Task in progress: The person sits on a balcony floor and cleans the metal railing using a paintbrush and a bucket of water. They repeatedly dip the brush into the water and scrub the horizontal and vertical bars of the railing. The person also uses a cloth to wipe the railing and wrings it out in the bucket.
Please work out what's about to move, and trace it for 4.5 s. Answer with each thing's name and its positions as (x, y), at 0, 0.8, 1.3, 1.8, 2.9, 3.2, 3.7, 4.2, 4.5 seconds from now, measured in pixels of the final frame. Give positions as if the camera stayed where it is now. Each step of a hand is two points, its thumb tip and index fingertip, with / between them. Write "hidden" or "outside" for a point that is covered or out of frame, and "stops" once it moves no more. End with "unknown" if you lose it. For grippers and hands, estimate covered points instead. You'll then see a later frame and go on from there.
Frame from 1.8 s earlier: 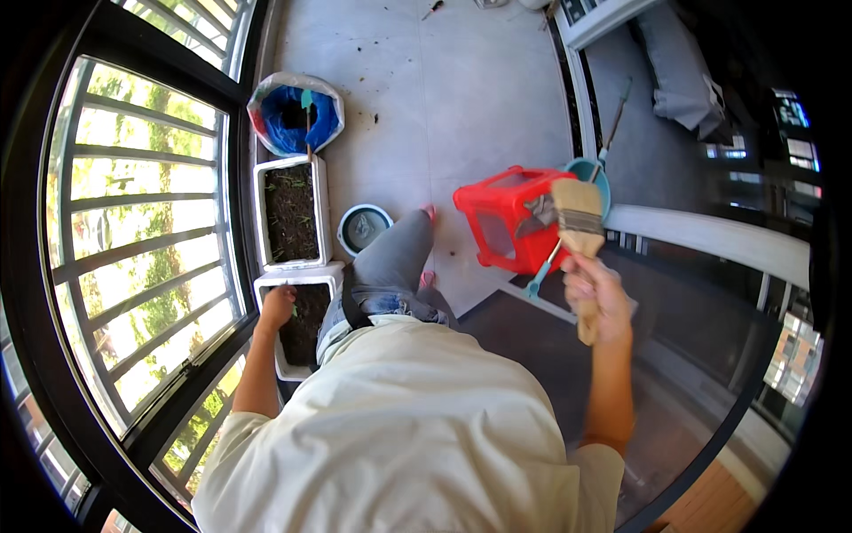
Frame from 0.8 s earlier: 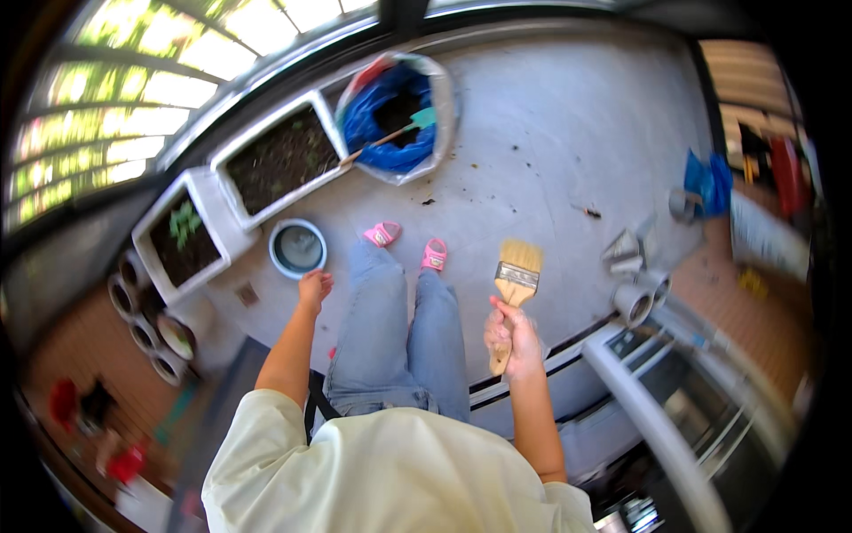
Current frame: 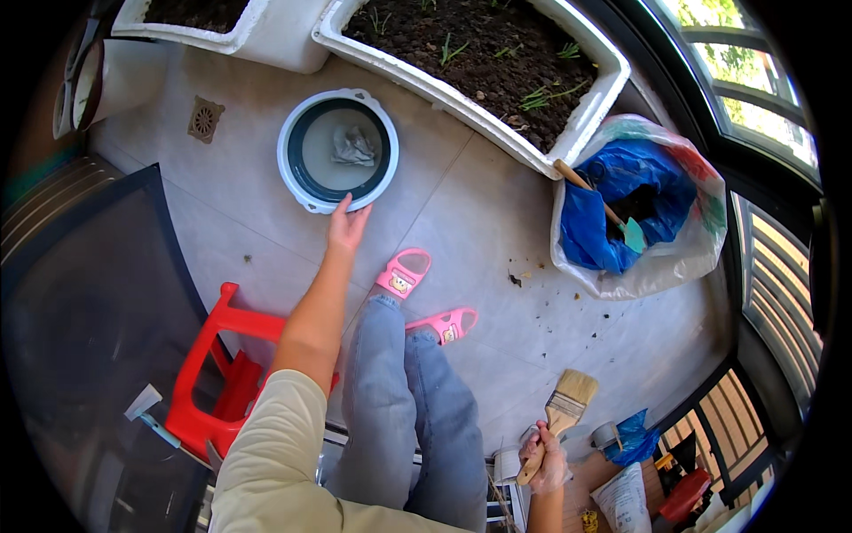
wooden-handled paintbrush: (560, 417) (589, 471) outside outside outside (677, 514) (707, 485) (715, 476) (722, 470)
round light-blue collapsible basin: (338, 151) (370, 259) outside outside (736, 463) (737, 470) (728, 488) (737, 476) (743, 471)
gray cleaning cloth: (353, 145) (406, 231) outside outside hidden hidden (727, 480) (737, 469) (743, 464)
left hand: (348, 193)/(355, 191) (332, 306)/(327, 270) outside/(445, 532) outside (730, 469)/(737, 451) (735, 468)/(739, 454) (715, 477)/(718, 467) (725, 467)/(728, 459) (734, 464)/(736, 453)
right hand: (546, 429)/(542, 424) (572, 479)/(567, 470) outside outside outside/(643, 532) (682, 510)/(682, 504) (709, 484)/(711, 476) (714, 474)/(715, 468) (720, 468)/(721, 464)

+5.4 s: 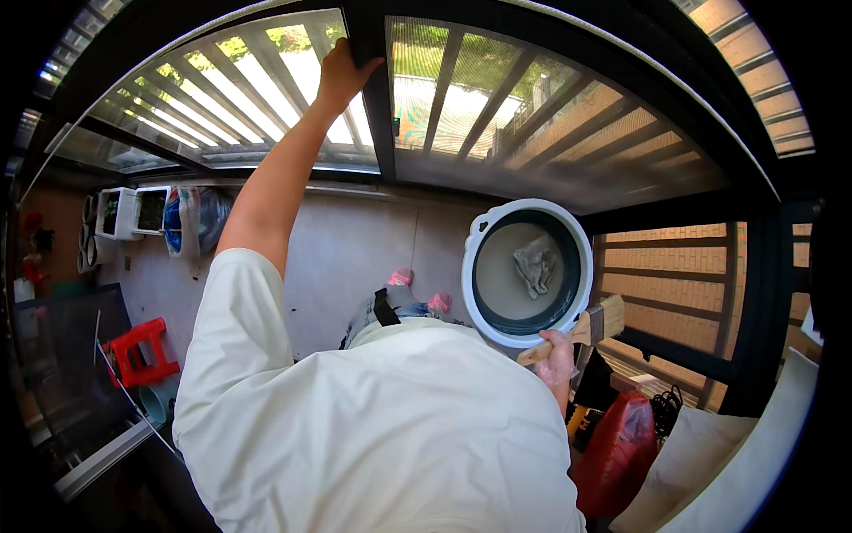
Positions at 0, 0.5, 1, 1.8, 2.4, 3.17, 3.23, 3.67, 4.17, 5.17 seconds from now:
wooden-handled paintbrush: (579, 330) (575, 337) (568, 352) (559, 403) (600, 385) (590, 359) (583, 358) (559, 348) (548, 328) (549, 371)
round light-blue collapsible basin: (527, 273) (526, 276) (539, 282) (547, 332) (574, 326) (547, 287) (540, 291) (521, 285) (507, 265) (528, 297)
gray cleaning cloth: (535, 265) (532, 265) (544, 268) (554, 327) (579, 326) (544, 303) (541, 301) (521, 288) (504, 267) (522, 304)
black-framed sliding mesh screen: (546, 120) (534, 123) (431, 112) (444, 104) (390, 105) (304, 106) (295, 101) (287, 93) (289, 89) (249, 90)
left hand: (379, 61)/(353, 55) (337, 68)/(317, 60) (203, 83)/(194, 82) (618, 187)/(629, 181) (588, 152)/(592, 144) (494, 115)/(501, 109) (482, 113)/(490, 105) (465, 118)/(479, 110) (478, 108)/(493, 96) (374, 84)/(384, 78)
right hand: (543, 332)/(546, 323) (541, 335)/(543, 327) (538, 339)/(542, 331) (531, 384)/(537, 378) (551, 364)/(547, 359) (550, 340)/(537, 339) (547, 344)/(533, 343) (523, 349)/(519, 341) (507, 331)/(507, 321) (517, 359)/(521, 350)

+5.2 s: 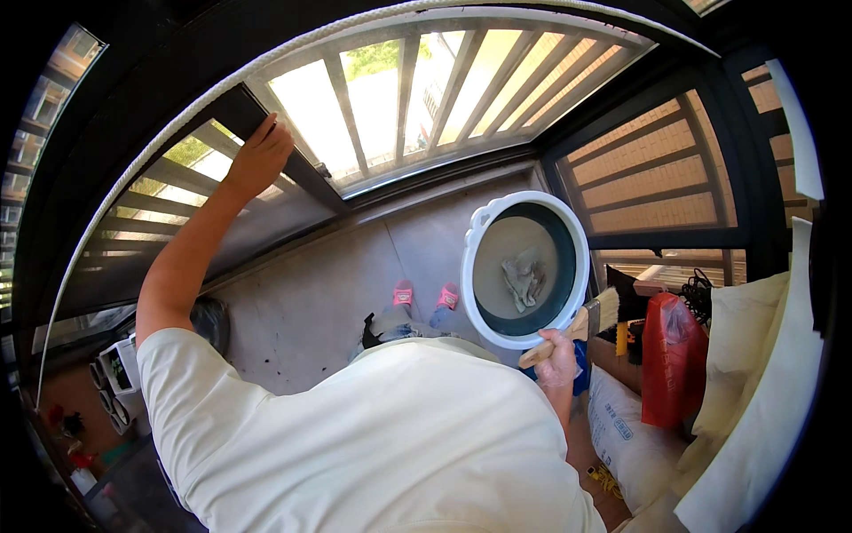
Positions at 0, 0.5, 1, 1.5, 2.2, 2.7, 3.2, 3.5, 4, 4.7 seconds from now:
wooden-handled paintbrush: (576, 326) (592, 350) (594, 334) (617, 297) (624, 282) (625, 279) (636, 269) (631, 278) (615, 299) (606, 314)
round light-blue collapsible basin: (526, 269) (557, 288) (553, 276) (575, 244) (580, 235) (583, 233) (592, 229) (589, 235) (575, 255) (571, 272)
gray cleaning cloth: (523, 278) (553, 300) (548, 287) (569, 254) (572, 244) (576, 244) (585, 240) (580, 244) (566, 267) (561, 284)
black-framed sliding glass window: (446, 93) (446, 93) (446, 93) (456, 94) (398, 101) (372, 103) (321, 115) (290, 120) (251, 130) (337, 189)
left hand: (281, 151)/(287, 139) (291, 154)/(301, 142) (476, 53)/(503, 38) (410, 61)/(442, 37) (426, 74)/(460, 60) (348, 103)/(374, 68) (430, 124)/(444, 104) (413, 89)/(426, 69) (361, 109)/(364, 88) (435, 343)/(429, 349)
right hand: (543, 331)/(543, 319) (560, 349)/(562, 340) (558, 339)/(555, 329) (587, 301)/(585, 291) (596, 287)/(594, 279) (600, 285)/(598, 276) (611, 277)/(610, 268) (606, 285)/(605, 277) (589, 305)/(587, 300) (584, 317)/(583, 307)

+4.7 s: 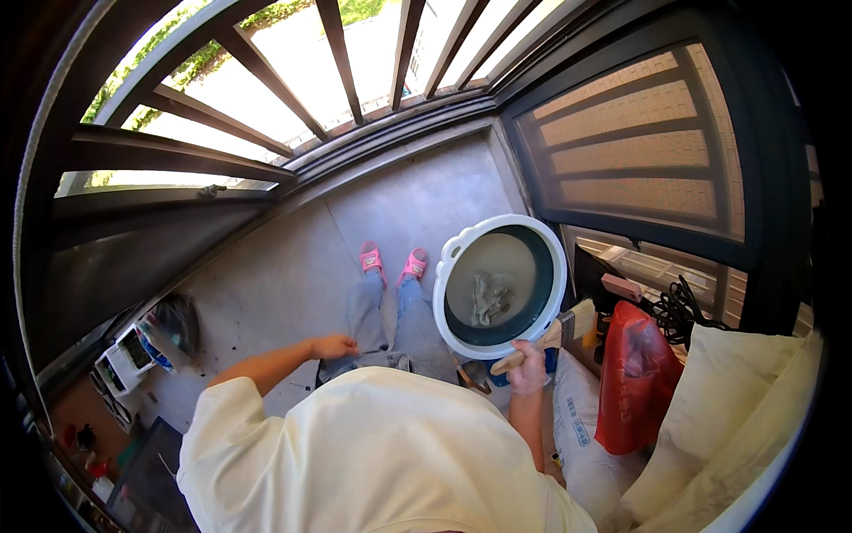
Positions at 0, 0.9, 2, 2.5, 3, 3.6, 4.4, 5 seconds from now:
wooden-handled paintbrush: (549, 337) (538, 283) (440, 196) (482, 220) (495, 278) hidden hidden hidden
round light-blue collapsible basin: (501, 286) (483, 248) (405, 208) stops
gray cleaning cloth: (490, 297) (474, 259) (403, 213) (397, 213) hidden hidden (404, 211) (404, 215)
left hand: (359, 349)/(354, 354) (402, 274)/(411, 277) (379, 221)/(380, 214) (369, 211)/(365, 198) (361, 215)/(361, 207) (369, 260)/(369, 257) (387, 235)/(388, 236) (403, 204)/(406, 199)
right hand: (517, 341)/(521, 324) (505, 291)/(507, 281) (431, 214)/(433, 211) (475, 230)/(480, 229) (492, 286)/(498, 284) (397, 216)/(391, 215) (408, 212)/(402, 208) (403, 216)/(401, 212)

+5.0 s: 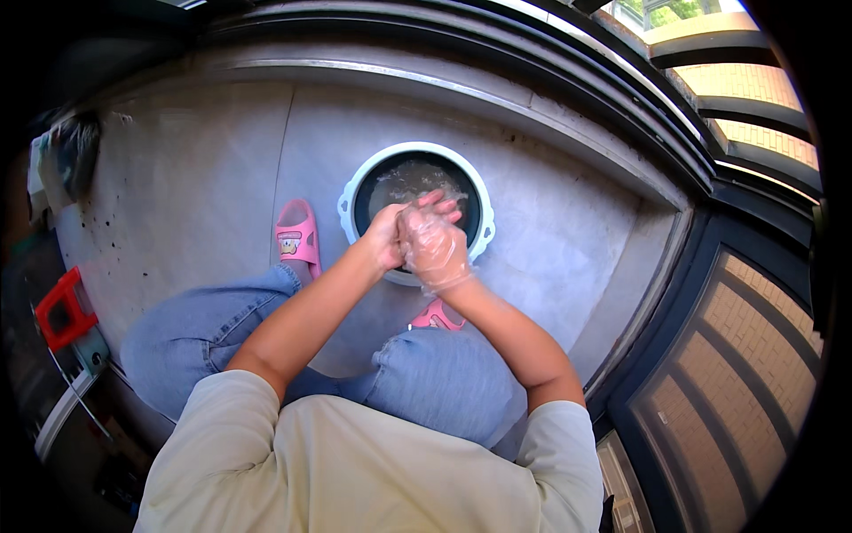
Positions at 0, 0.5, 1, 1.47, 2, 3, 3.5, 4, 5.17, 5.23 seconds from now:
gray cleaning cloth: (410, 227) (424, 200) (415, 202) (417, 208) (407, 192) (401, 209) (398, 217) hidden hidden hidden
left hand: (425, 205)/(441, 197) (415, 208)/(411, 204) (396, 215)/(390, 206) (397, 211)/(397, 206) (400, 183)/(413, 195) (403, 187)/(412, 199) (410, 191)/(416, 201) (403, 187)/(416, 197) (436, 192)/(415, 194) (433, 188)/(413, 192)
right hand: (404, 231)/(407, 221) (432, 210)/(432, 198) (440, 212)/(442, 199) (445, 223)/(444, 205) (404, 217)/(401, 205) (393, 225)/(396, 213) (416, 195)/(423, 194) (389, 220)/(392, 213) (512, 269)/(514, 258) (537, 314)/(539, 307)

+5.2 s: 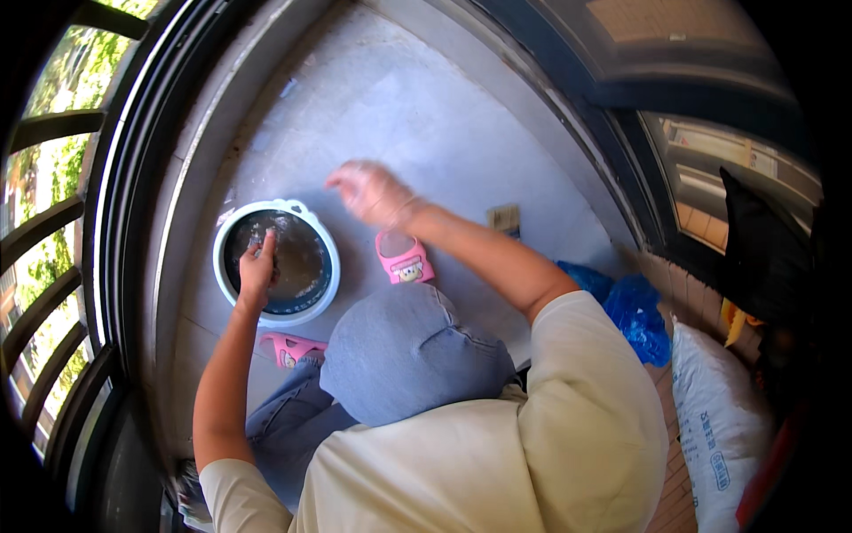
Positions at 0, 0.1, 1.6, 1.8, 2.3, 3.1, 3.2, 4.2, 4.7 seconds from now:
wooden-handled paintbrush: (505, 227) (505, 227) (69, 267) (69, 342) (89, 350) (57, 418) (61, 404) (100, 338) (119, 393)
left hand: (271, 231)/(276, 244) (269, 231)/(275, 245) (258, 282)/(259, 265) (245, 290)/(242, 276) (110, 362)/(99, 351) (188, 406)/(185, 397) (191, 406)/(188, 397) (190, 420)/(188, 412) (186, 437)/(181, 431)
right hand: (342, 187)/(330, 182) (423, 158)/(416, 153) (87, 241)/(73, 225) (68, 322)/(60, 319) (85, 346)/(82, 339) (59, 412)/(50, 413) (67, 399)/(58, 399) (103, 345)/(96, 343) (126, 399)/(119, 401)

